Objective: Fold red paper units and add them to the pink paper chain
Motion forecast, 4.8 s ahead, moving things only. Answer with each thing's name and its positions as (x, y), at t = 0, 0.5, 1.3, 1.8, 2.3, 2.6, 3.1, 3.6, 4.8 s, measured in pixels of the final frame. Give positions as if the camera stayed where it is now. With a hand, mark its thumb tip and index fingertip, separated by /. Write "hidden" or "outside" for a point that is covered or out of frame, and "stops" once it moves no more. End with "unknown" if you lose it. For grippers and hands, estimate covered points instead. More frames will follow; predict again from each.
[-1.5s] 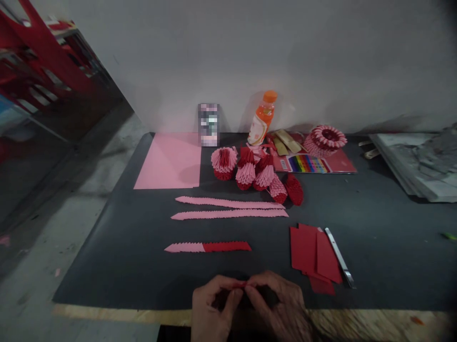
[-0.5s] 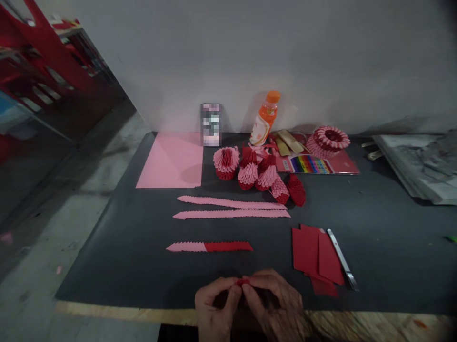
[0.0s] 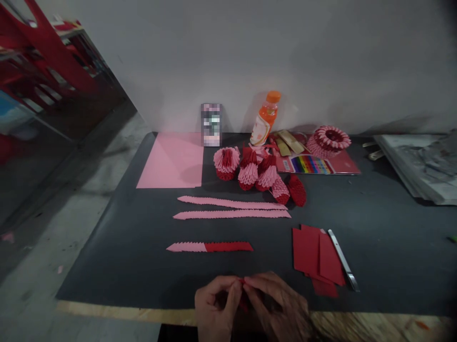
left hand: (240, 276)/(245, 287) (243, 282)/(246, 286) (239, 283)/(243, 289) (234, 279)/(239, 286) (238, 273)/(240, 278) (236, 276)/(238, 283) (233, 274)/(236, 280) (241, 281)/(239, 284) (242, 278)/(243, 285)
right hand: (245, 285)/(242, 283) (258, 301)/(239, 288) (254, 282)/(240, 290) (242, 286)/(237, 283) (245, 272)/(242, 277) (246, 275)/(243, 279) (251, 292)/(238, 288) (245, 294)/(240, 287) (245, 278)/(244, 282)

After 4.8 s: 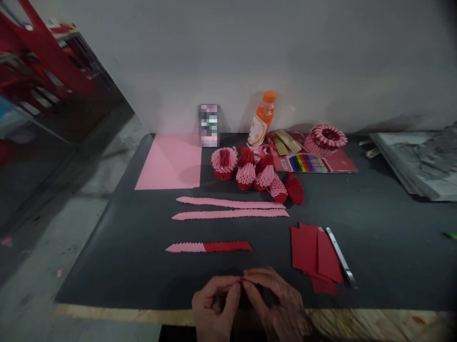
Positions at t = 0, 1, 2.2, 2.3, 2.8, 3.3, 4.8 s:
small folded red paper unit: (241, 279) (244, 288) (248, 290) (247, 295) (247, 279) (276, 274) (249, 266)
pink and red paper chain: (208, 247) (208, 247) (208, 247) (208, 247) (208, 247) (208, 247) (201, 259)
left hand: (240, 277)/(242, 284) (243, 281)/(236, 277) (231, 290)/(247, 289) (234, 291)/(247, 294) (236, 279)/(243, 287) (233, 257)/(244, 243) (225, 259)/(241, 265)

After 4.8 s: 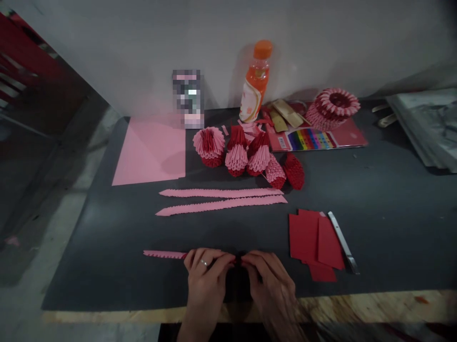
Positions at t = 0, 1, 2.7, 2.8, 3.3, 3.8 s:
small folded red paper unit: (242, 259) (239, 261) (240, 275) (239, 280) (249, 272) hidden
pink and red paper chain: (190, 256) (189, 257) (189, 264) (188, 265) (191, 263) (189, 268)
left hand: (217, 253)/(234, 258) (217, 253)/(234, 260) (222, 263)/(239, 277) (222, 270)/(240, 286) (223, 267)/(237, 266) (220, 271)/(238, 268)
right hand: (252, 257)/(240, 263) (250, 261)/(239, 265) (256, 269)/(240, 277) (254, 270)/(242, 283) (260, 266)/(250, 270) unknown

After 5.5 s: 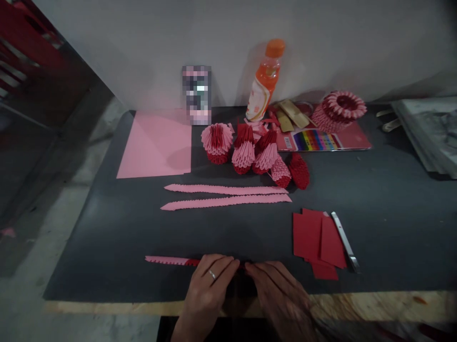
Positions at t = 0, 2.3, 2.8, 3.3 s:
small folded red paper unit: hidden (252, 284) (256, 309) (274, 273)
left hand: (231, 272)/(240, 263) (241, 281)/(250, 284) (239, 302)/(249, 302) (216, 279)/(227, 279)

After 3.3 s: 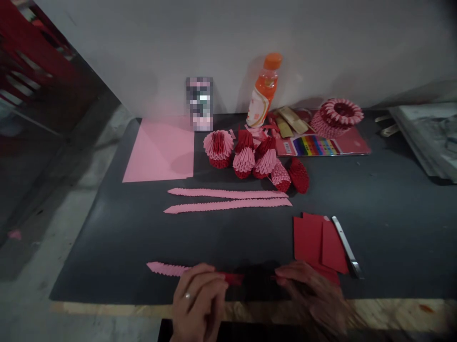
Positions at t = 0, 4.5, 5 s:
left hand: (218, 284)/(229, 284) (229, 283)/(240, 276) (228, 282)/(240, 275)

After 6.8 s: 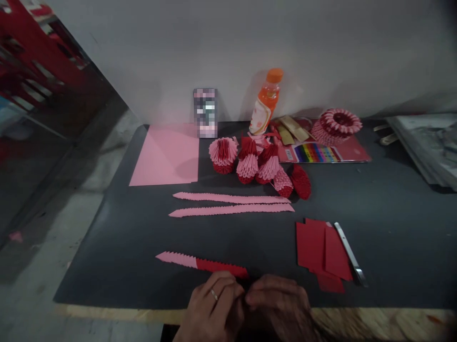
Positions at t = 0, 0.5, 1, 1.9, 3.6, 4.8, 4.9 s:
small folded red paper unit: hidden (248, 301) (249, 290) (245, 282) (244, 291) (282, 283) (264, 286)

